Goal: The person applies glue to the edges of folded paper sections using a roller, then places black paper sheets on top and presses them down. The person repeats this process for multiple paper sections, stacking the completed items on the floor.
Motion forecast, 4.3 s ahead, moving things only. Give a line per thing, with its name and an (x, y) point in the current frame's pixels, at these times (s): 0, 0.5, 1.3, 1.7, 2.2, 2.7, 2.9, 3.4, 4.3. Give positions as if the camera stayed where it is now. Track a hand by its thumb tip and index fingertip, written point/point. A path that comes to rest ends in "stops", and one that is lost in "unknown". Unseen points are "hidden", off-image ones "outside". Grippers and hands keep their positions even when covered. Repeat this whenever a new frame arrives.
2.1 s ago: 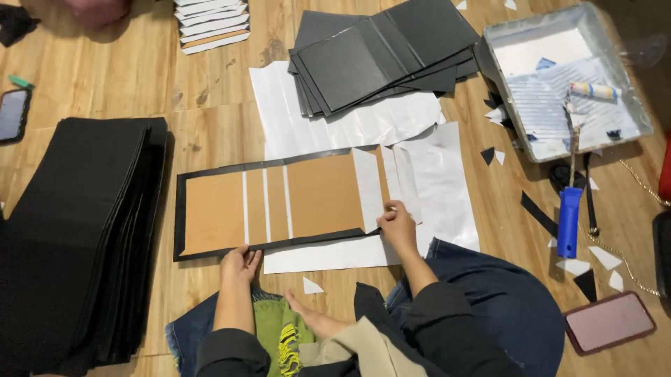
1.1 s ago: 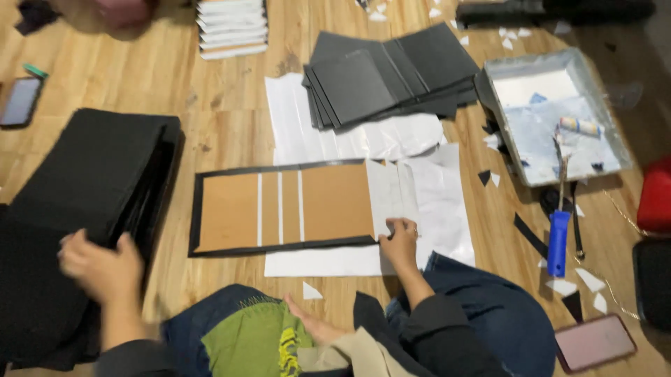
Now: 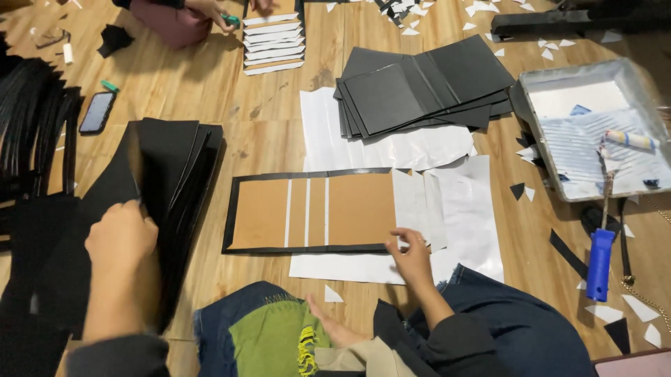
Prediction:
black and tan folder cover with white flap: (110, 215) (365, 200) (315, 209) (314, 211) (311, 211) (311, 211) (311, 211) (311, 211) hidden
black and tan folder cover with white flap: (166, 178) (166, 178) (166, 178) (166, 178) (122, 212) (133, 190) (240, 207) (340, 218) (289, 209)
left hand: (144, 222)/(139, 220) (330, 227)/(323, 216) (270, 242)/(254, 249) (258, 244)/(239, 252) (156, 267)/(125, 257) (142, 222)/(136, 221) (197, 220)/(184, 216) (297, 238)/(314, 233) (252, 246)/(240, 243)
right hand: (388, 242)/(389, 235) (379, 251)/(390, 232) (393, 244)/(395, 239) (397, 243)/(406, 231) (390, 248)/(400, 230) (385, 247)/(399, 230) (372, 253)/(366, 245) (385, 261)/(394, 233) (385, 247)/(392, 227)

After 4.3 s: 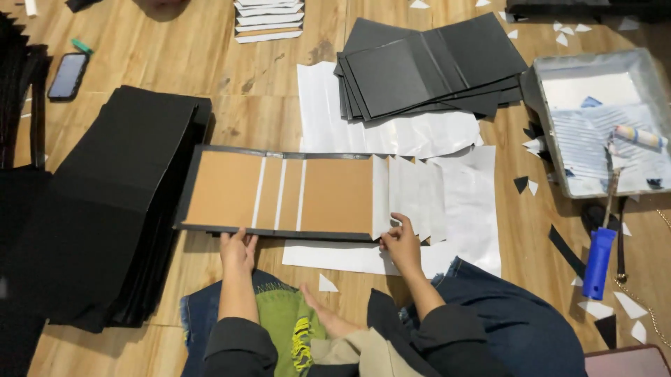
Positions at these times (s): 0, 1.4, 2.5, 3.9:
black and tan folder cover with white flap: (283, 194) (298, 196) hidden hidden
black and tan folder cover with white flap: (103, 199) (183, 178) (291, 200) (287, 190)
left hand: (242, 230)/(230, 227) (180, 217)/(173, 222) (248, 236)/(236, 234) (134, 263)/(123, 250)
right hand: (384, 237)/(392, 216) (347, 278)/(342, 257) (381, 245)/(389, 206) (381, 242)/(378, 230)

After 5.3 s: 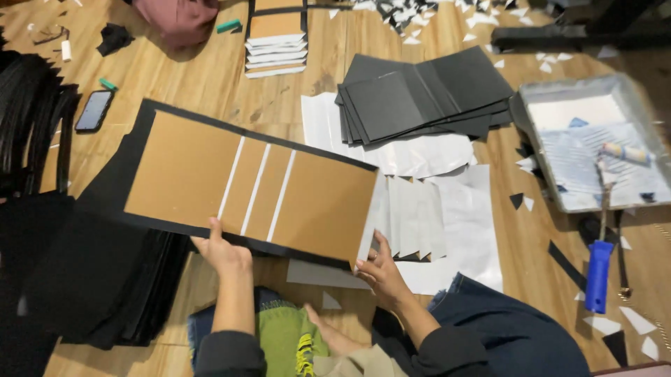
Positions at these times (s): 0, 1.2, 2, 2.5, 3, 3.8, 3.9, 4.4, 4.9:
black and tan folder cover with white flap: (255, 188) (275, 213) (275, 209) (275, 209) (275, 209) (275, 209) (275, 209) hidden hidden
black and tan folder cover with white flap: (94, 236) (94, 236) (137, 204) (143, 175) (149, 143) (261, 211) stops
left hand: (215, 220)/(191, 220) (173, 243)/(155, 231) (145, 268)/(130, 268) unknown
right hand: (357, 261)/(372, 231) (364, 263)/(362, 252) (368, 271)/(365, 259) (365, 271)/(362, 260) (370, 274)/(367, 262) (366, 273)/(364, 263) (367, 272)/(365, 262) (363, 272)/(364, 258) (357, 272)/(360, 255)

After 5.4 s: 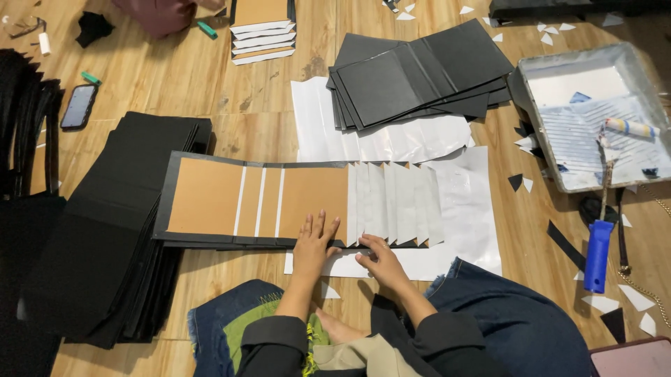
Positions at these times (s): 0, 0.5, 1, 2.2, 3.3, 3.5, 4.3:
glue roller with blue handle: (604, 206) (604, 206) (604, 206) (569, 140) (568, 158) (568, 153) (414, 234)
left hand: (339, 250)/(339, 219) (343, 236)/(335, 217) (343, 234)/(321, 198) (344, 235)/(322, 199) (346, 236)/(325, 200) (347, 239)/(325, 203) (330, 232)/(324, 197)
right hand: (352, 259)/(357, 241) (386, 250)/(383, 237) (585, 224)/(567, 230) (555, 164)/(559, 150) (533, 187)/(537, 175) (558, 165)/(562, 154) (429, 228)/(446, 224)

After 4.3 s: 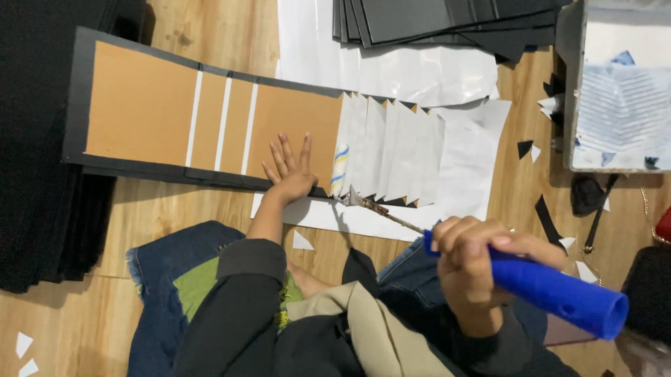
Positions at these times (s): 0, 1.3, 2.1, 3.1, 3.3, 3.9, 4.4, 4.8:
glue roller with blue handle: (446, 241) (506, 140) (554, 172) (489, 193) (488, 228) (510, 291) (525, 277) (459, 250)
right hand: (471, 240)/(505, 250) (576, 102)/(589, 114) (647, 172)/(636, 186) (508, 220)/(518, 227) (516, 248)/(528, 254) (548, 345)/(553, 349) (568, 333)/(586, 333) (475, 303)/(482, 310)

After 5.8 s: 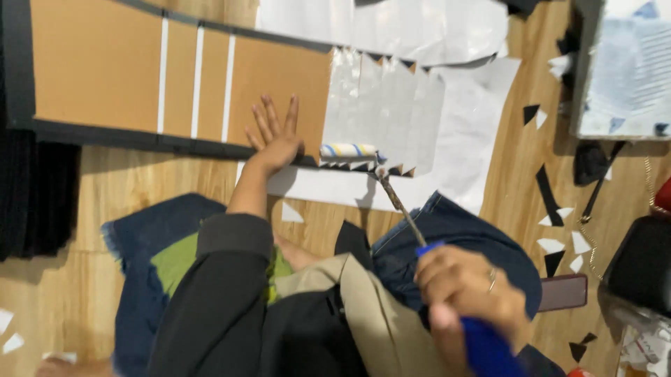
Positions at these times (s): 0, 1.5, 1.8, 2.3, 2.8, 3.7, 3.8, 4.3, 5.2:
glue roller with blue handle: (423, 246) (455, 165) (454, 285) (490, 290) (516, 228) (585, 176) (645, 132) (650, 177) (650, 177)
left hand: (297, 148)/(293, 92) (302, 113)/(293, 92) (305, 117)/(294, 95) (306, 116)/(294, 94) (308, 118)/(297, 97) (314, 124)/(295, 99) (324, 135)/(296, 101) (324, 167)/(296, 96) (311, 160)/(293, 95)
right hand: (436, 296)/(449, 305) (429, 216)/(435, 217) (434, 333)/(441, 340) (444, 324)/(442, 300) (462, 245)/(464, 250) (637, 198)/(634, 200) (649, 219)/(635, 202) (629, 222)/(592, 193) (442, 183)/(432, 191)

